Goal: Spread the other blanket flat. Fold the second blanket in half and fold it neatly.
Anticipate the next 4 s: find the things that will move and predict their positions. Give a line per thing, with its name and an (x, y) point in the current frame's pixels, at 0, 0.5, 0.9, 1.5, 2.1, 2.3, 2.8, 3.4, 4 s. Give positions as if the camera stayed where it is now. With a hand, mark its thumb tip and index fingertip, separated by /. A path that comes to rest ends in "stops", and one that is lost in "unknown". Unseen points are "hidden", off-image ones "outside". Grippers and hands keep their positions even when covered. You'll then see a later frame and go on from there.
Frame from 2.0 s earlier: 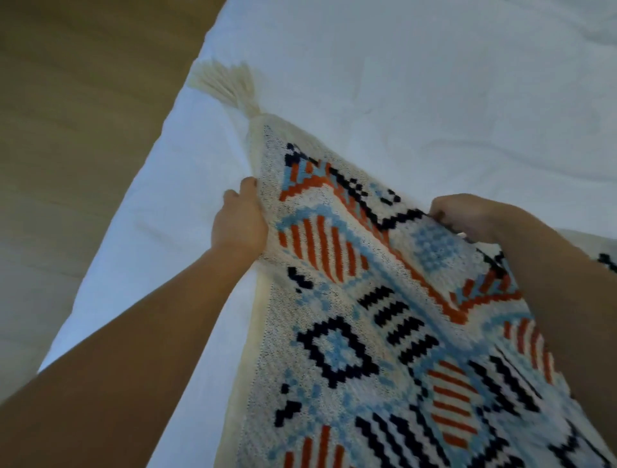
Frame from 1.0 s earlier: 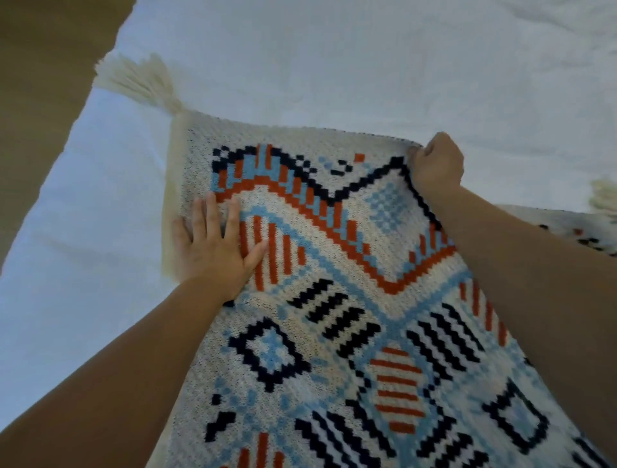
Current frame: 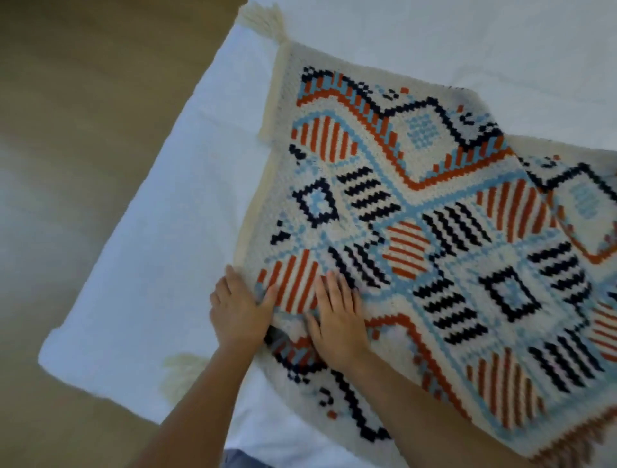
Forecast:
patterned knit blanket with tassels: (472, 280) (441, 304) (422, 314) (501, 301) (520, 257) (509, 253) (556, 248) (558, 261) (513, 305)
left hand: (274, 283)/(230, 267) (176, 372)/(162, 396) (173, 390)/(150, 346) (384, 320)/(368, 278) (556, 140)/(550, 121) (528, 149)/(523, 135) (604, 111)/(587, 119) (613, 191)/(591, 154) (604, 390)/(614, 351)
right hand: (306, 308)/(319, 274) (251, 366)/(269, 325) (232, 387)/(253, 342) (421, 333)/(425, 303) outside outside outside outside outside

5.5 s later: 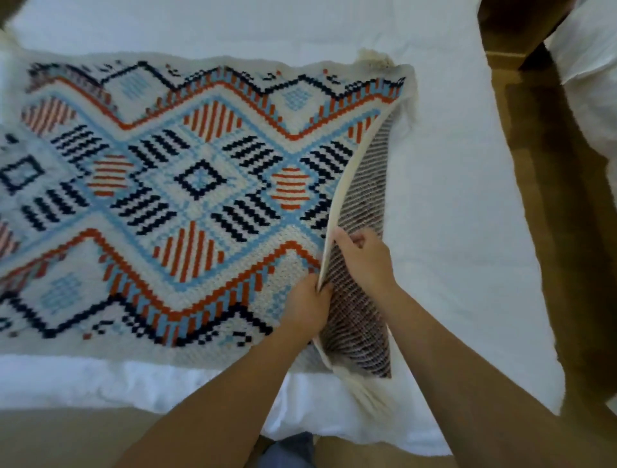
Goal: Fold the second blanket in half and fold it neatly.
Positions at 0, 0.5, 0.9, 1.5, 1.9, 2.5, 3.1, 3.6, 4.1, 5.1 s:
patterned knit blanket with tassels: (188, 198) (142, 202) (41, 226) outside outside outside (98, 158) (120, 160) (89, 147) (62, 124)
left hand: (328, 280)/(330, 291) (203, 300)/(203, 320) outside outside outside outside (94, 110)/(106, 112) (160, 102)/(171, 112) (139, 79)/(144, 90) (17, 45)/outside
right hand: (334, 225)/(346, 247) (239, 206)/(243, 216) (51, 198)/(76, 195) outside outside outside (137, 93)/(149, 105) (164, 69)/(195, 105) (154, 60)/(154, 65) (119, 43)/(145, 56)

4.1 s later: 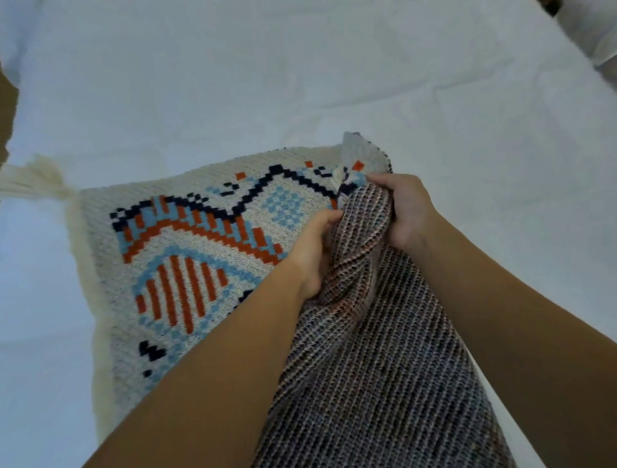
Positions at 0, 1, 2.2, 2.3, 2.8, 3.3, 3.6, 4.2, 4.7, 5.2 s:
patterned knit blanket with tassels: (308, 338) (231, 309) (178, 291) (181, 295) (204, 327) (251, 367) (266, 397) outside outside outside
left hand: (345, 214)/(369, 231) (98, 202)/(59, 197) outside outside/(2, 170) (55, 236)/(73, 250) (101, 427)/(109, 429) outside outside outside outside
right hand: (359, 181)/(353, 185) (255, 156)/(275, 160) (143, 157)/(154, 162) (131, 164)/(146, 162) (125, 240)/(154, 204) (239, 353)/(254, 311) outside/(315, 414) outside outside outside

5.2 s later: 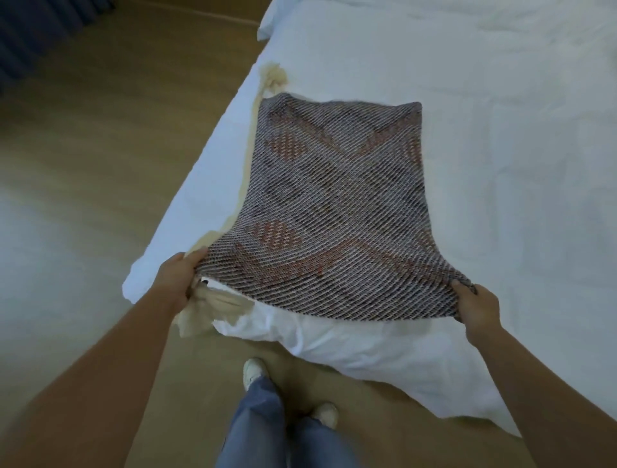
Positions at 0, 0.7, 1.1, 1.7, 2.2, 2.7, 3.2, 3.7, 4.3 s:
patterned knit blanket with tassels: (337, 207) (337, 158) (341, 147) (341, 157) (340, 155) (340, 150) (329, 132) (307, 124) (295, 136)
left hand: (205, 246)/(202, 253) (237, 118)/(239, 125) (259, 76)/(263, 82) (275, 84)/(283, 99) (288, 103)/(283, 105) (304, 148)/(289, 134) (361, 109)/(348, 124) (308, 101)/(300, 88) (263, 98)/(260, 100)
right hand: (453, 279)/(452, 295) (445, 159)/(440, 165) (427, 99)/(421, 106) (395, 112)/(407, 120) (401, 156)/(425, 155) (403, 169)/(420, 181) (377, 134)/(385, 132) (272, 116)/(275, 112) (249, 157)/(255, 142)

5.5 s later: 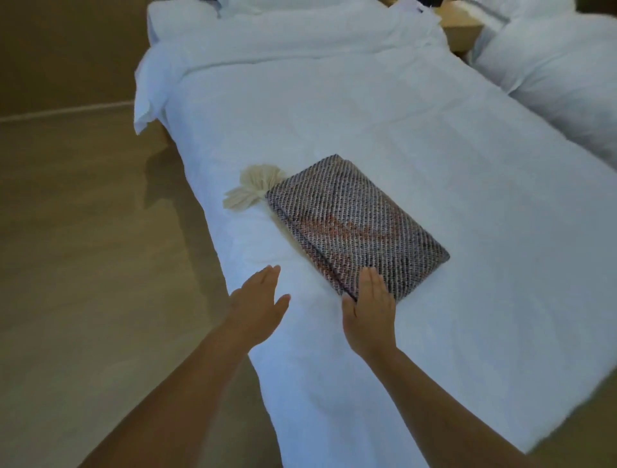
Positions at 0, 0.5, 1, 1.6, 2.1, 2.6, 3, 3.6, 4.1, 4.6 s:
patterned knit blanket with tassels: (352, 227) (352, 227) (352, 227) (352, 227) (352, 227) (353, 223) (349, 212) (353, 222) (350, 218) (357, 216)
left hand: (287, 289)/(276, 259) (327, 240)/(324, 214) (374, 209)/(380, 199) (338, 196)/(336, 173) (294, 185)/(301, 189) (270, 208)/(268, 192) (259, 186)/(256, 195) (288, 202)/(289, 197) (239, 189)/(229, 186) (314, 193)/(305, 180)
right hand: (347, 290)/(366, 264) (373, 261)/(399, 247) (371, 216)/(389, 207) (387, 239)/(410, 236) (270, 204)/(301, 184) (308, 200)/(316, 195) (308, 194)/(312, 192) (301, 198)/(306, 201) (263, 210)/(297, 198) (330, 210)/(339, 211)

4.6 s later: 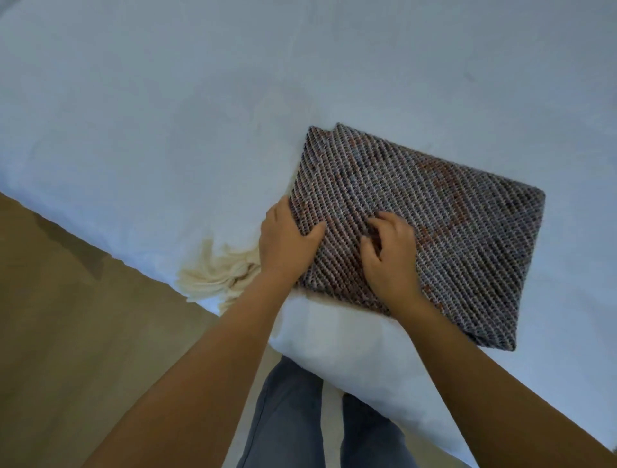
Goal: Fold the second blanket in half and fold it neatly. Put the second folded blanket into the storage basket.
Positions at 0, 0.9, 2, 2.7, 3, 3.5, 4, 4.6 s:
patterned knit blanket with tassels: (416, 232) outside hidden outside outside outside outside outside
left hand: (324, 217)/(290, 195) outside/(604, 312) unknown
right hand: (364, 233)/(370, 218) outside unknown

